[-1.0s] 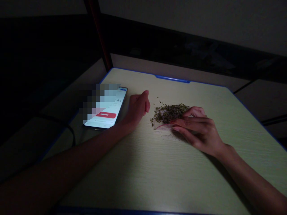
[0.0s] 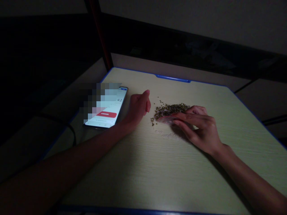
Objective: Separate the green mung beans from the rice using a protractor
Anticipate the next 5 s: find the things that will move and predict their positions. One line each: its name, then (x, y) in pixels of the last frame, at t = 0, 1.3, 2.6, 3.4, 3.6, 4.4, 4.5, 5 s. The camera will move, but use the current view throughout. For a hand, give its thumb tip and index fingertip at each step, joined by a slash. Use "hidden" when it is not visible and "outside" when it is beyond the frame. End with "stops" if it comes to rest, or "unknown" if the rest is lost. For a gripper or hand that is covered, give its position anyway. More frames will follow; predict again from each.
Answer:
clear plastic protractor: (168, 119) (168, 119) (166, 117) (164, 117) (164, 118) (165, 123) (165, 123) (164, 125)
right hand: (176, 123)/(168, 116) (175, 122)/(167, 116) (173, 121)/(168, 116) (171, 121)/(164, 116) (172, 122)/(165, 116) (173, 125)/(165, 120) (173, 125)/(164, 120) (172, 128)/(163, 122)

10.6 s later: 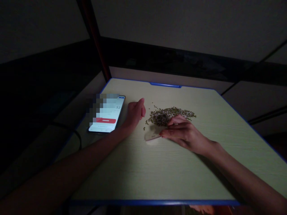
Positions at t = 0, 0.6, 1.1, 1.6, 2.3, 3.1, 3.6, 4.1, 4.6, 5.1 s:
clear plastic protractor: (155, 136) (190, 129) (206, 130) (189, 133) (163, 137) (151, 140) (152, 160) (163, 142) (193, 142) (198, 146)
white plastic container: hidden (153, 214) (153, 214) (153, 214) (153, 214) (153, 214) (153, 214) (153, 214) (153, 214) outside
small heap of white rice grains: (161, 145) (161, 145) (161, 145) (163, 149) (167, 153) (167, 157) (166, 167) stops
left hand: (144, 100)/(143, 115) (144, 100)/(143, 114) (144, 100)/(143, 114) (144, 100)/(144, 113) (144, 100)/(143, 113) (144, 100)/(144, 114) (144, 100)/(144, 114) (144, 99)/(144, 114) (152, 101)/(147, 119) outside
right hand: (165, 137)/(158, 136) (202, 133)/(197, 129) (214, 133)/(210, 131) unknown

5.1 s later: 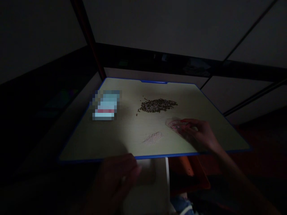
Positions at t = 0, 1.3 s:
clear plastic protractor: (176, 125) (149, 131)
white plastic container: (148, 185) (142, 187)
left hand: (137, 165)/(135, 180) (123, 181)/(123, 171)
right hand: (182, 126)/(179, 123) (152, 131)/(149, 127)

